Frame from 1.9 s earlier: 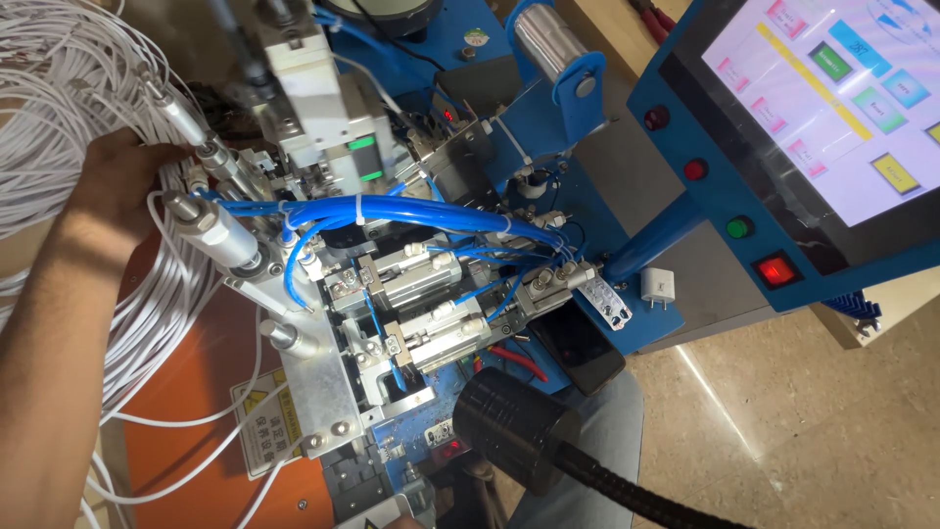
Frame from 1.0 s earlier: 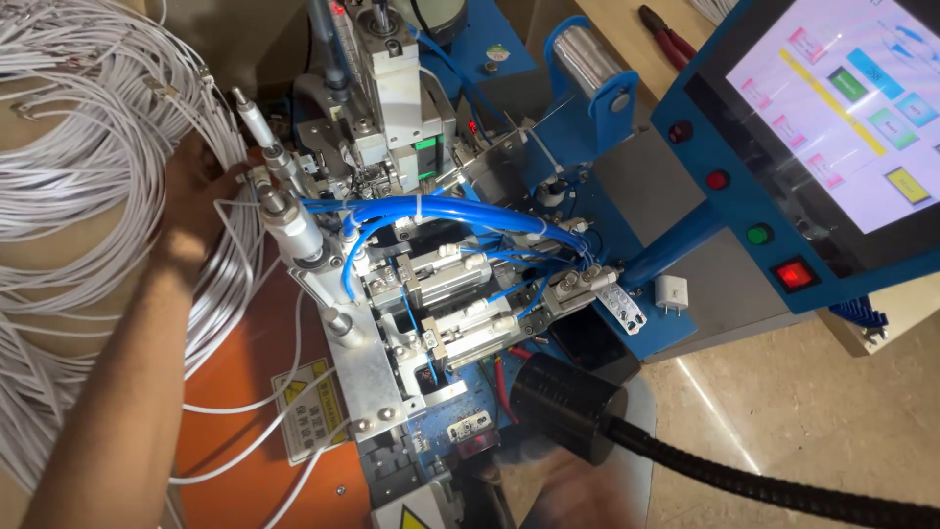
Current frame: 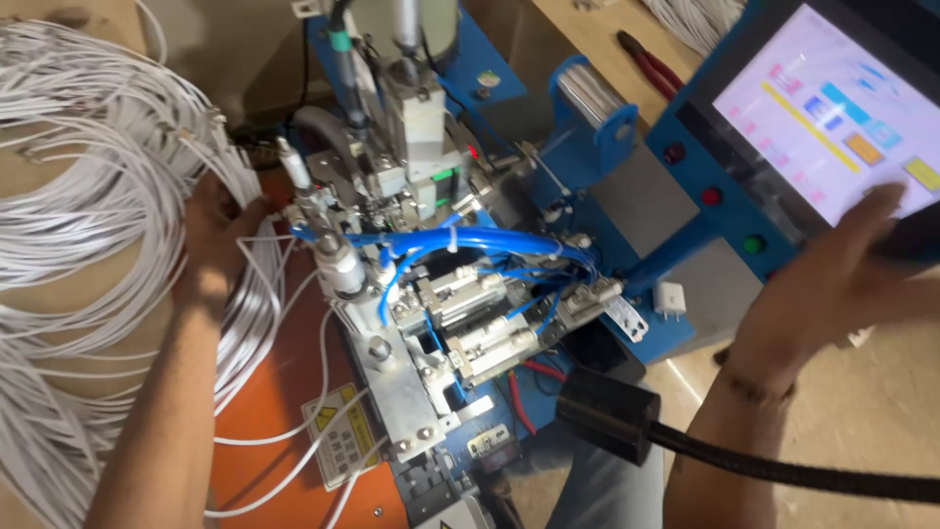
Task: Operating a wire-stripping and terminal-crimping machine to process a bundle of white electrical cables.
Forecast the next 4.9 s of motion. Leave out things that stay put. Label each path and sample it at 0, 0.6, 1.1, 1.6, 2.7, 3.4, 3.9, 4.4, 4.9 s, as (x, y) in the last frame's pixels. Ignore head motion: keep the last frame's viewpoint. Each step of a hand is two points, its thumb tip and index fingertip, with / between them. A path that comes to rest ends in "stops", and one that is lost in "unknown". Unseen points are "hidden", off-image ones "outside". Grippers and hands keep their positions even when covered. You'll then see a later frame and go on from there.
bundle of white cables with metal connectors: (257, 264) (266, 259) (265, 247) (255, 250) (262, 254) (261, 255) (265, 254) (255, 245) (263, 261)
left hand: (267, 203)/(252, 172) (269, 212)/(254, 188) (272, 210)/(257, 198) (260, 205)/(245, 186) (268, 222)/(255, 218) (267, 221)/(244, 197) (272, 220)/(256, 202) stops
right hand: (818, 174)/(915, 170) (487, 64)/(475, 64) unknown

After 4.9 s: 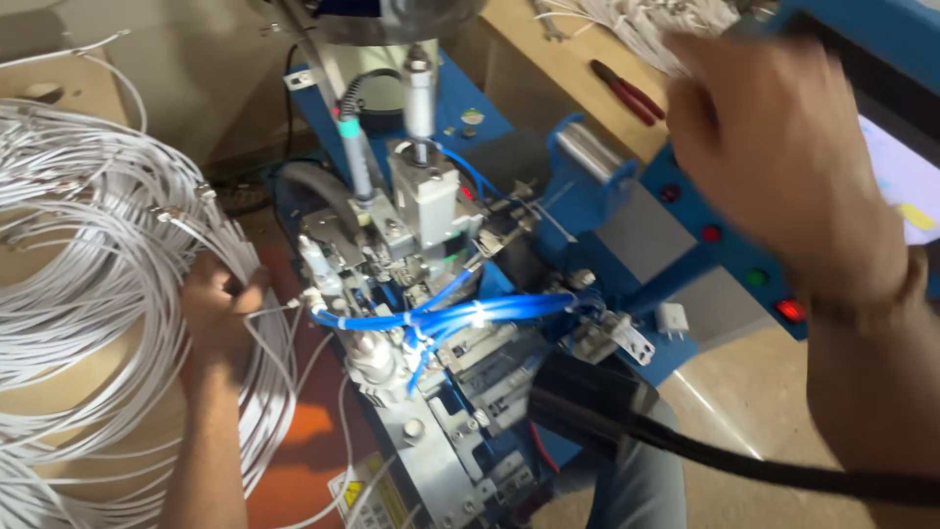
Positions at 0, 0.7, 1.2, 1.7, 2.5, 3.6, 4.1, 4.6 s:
bundle of white cables with metal connectors: (261, 316) (257, 318) (241, 307) (242, 312) (241, 312) (242, 303) (173, 243) (189, 304)
left hand: (264, 273)/(243, 257) (256, 272)/(236, 251) (252, 265)/(230, 250) (242, 268)/(228, 253) (235, 270)/(226, 251) (226, 253)/(215, 241) (181, 190)/(159, 178) (123, 290)/(106, 254)
right hand: (666, 104)/(656, 61) (665, 293)/(707, 218) (675, 307)/(783, 219) (653, 315)/(726, 236) (650, 309)/(745, 226) (703, 363)/(827, 279) unknown

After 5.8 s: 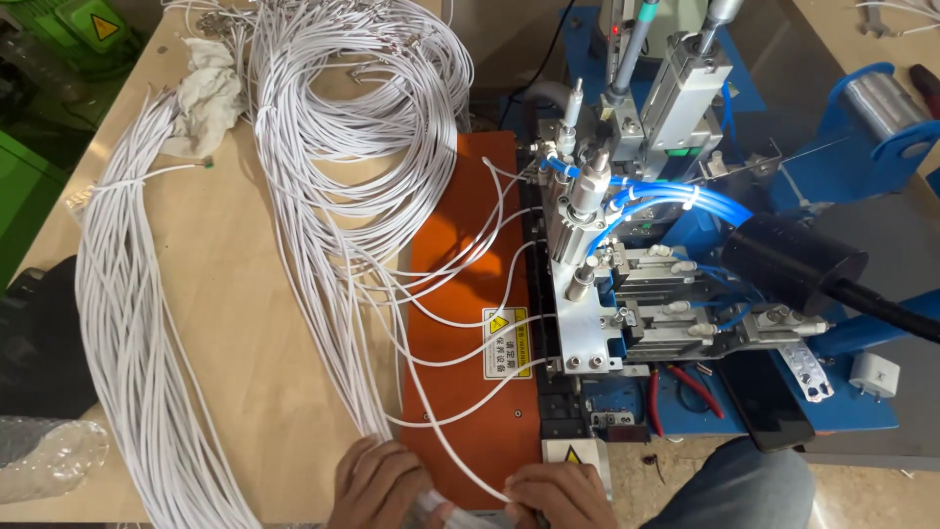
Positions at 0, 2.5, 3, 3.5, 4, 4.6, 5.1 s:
bunch of white cables with stripped ends: (426, 503) (380, 120) (365, 100) (385, 68) (390, 255) (405, 349) (420, 350)
few white cables with USB plugs: hidden hidden hidden hidden (521, 231) (538, 289) (548, 284)
left hand: (444, 491)/(421, 477) (388, 77)/(386, 74) (367, 52)/(381, 50) (418, 35)/(410, 35) (393, 270)/(392, 233) (432, 361)/(433, 314) (451, 344)/(440, 329)

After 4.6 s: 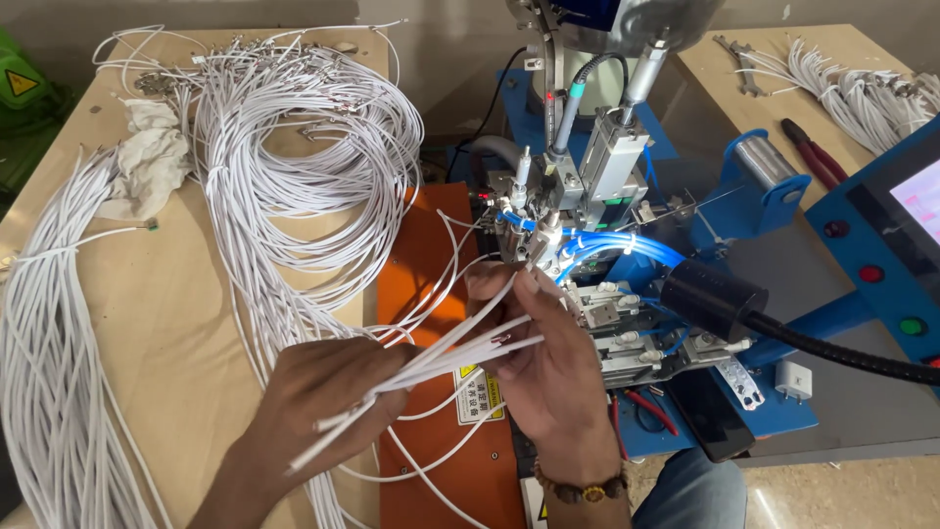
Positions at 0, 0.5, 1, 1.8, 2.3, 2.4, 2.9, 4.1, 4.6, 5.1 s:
bunch of white cables with stripped ends: (385, 385) (399, 384) (226, 318) (273, 271) (300, 252) (310, 251) (361, 208) (367, 227) (358, 234) (359, 225)
few white cables with USB plugs: (499, 320) (507, 316) (538, 208) (426, 152) hidden hidden hidden hidden hidden hidden
small bunch of white cables: hidden hidden hidden hidden (416, 151) (418, 146) (414, 126) (425, 170) (461, 162) (459, 147)
left hand: (407, 394)/(408, 350) (426, 376)/(415, 363) (195, 258)/(230, 259) (242, 199)/(261, 197) (279, 181)/(291, 178) (292, 179)/(302, 176) (360, 148)/(363, 142) (371, 190)/(366, 183) (340, 200)/(349, 194) (342, 187)/(353, 184)
right hand: (535, 275)/(494, 293) (534, 269)/(493, 278) (607, 199)/(613, 192) (384, 178)/(442, 138) (411, 160)/(425, 156) (411, 151)/(425, 146) (404, 131)/(396, 142) (416, 175)/(410, 190) (449, 171)/(450, 177) (451, 158)/(454, 160)

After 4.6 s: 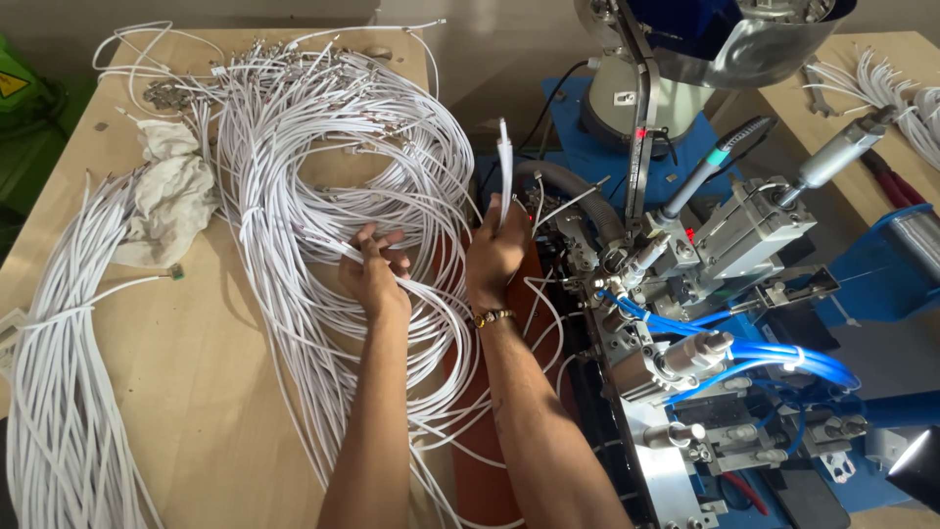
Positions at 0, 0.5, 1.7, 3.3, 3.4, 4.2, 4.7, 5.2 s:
bunch of white cables with stripped ends: (385, 272) (388, 264) outside outside outside outside outside outside
small red-handled wire cutters: (737, 489) (737, 489) (737, 489) hidden outside outside outside outside
left hand: (364, 234)/(373, 225) (368, 222)/(379, 216) outside outside outside outside outside outside
right hand: (492, 202)/(491, 208) (498, 190)/(498, 191) outside/(744, 505) unknown

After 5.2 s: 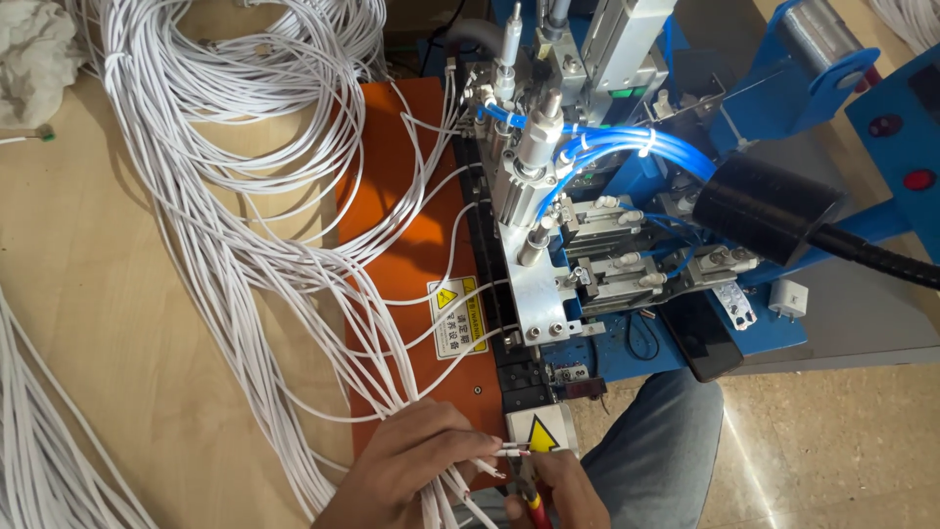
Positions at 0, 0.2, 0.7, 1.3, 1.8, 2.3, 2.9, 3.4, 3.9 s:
bunch of white cables with stripped ends: (429, 458) (427, 459) (433, 459) (428, 463) (424, 463) (428, 465) (424, 467) (432, 480) (411, 467)
left hand: (481, 489)/(490, 442) (481, 488)/(489, 448) (483, 484)/(492, 445) (472, 498)/(483, 465) (461, 517)/(474, 477) (466, 507)/(497, 471) (453, 498)/(490, 471) (487, 521)/(487, 482) (497, 460)/(464, 464)
right hand: (507, 485)/(529, 458) (506, 483)/(530, 460) (511, 481)/(530, 461) (510, 491)/(532, 469) (515, 487)/(530, 468) (513, 484)/(533, 466) (507, 487)/(530, 465) (520, 479)/(522, 489) unknown

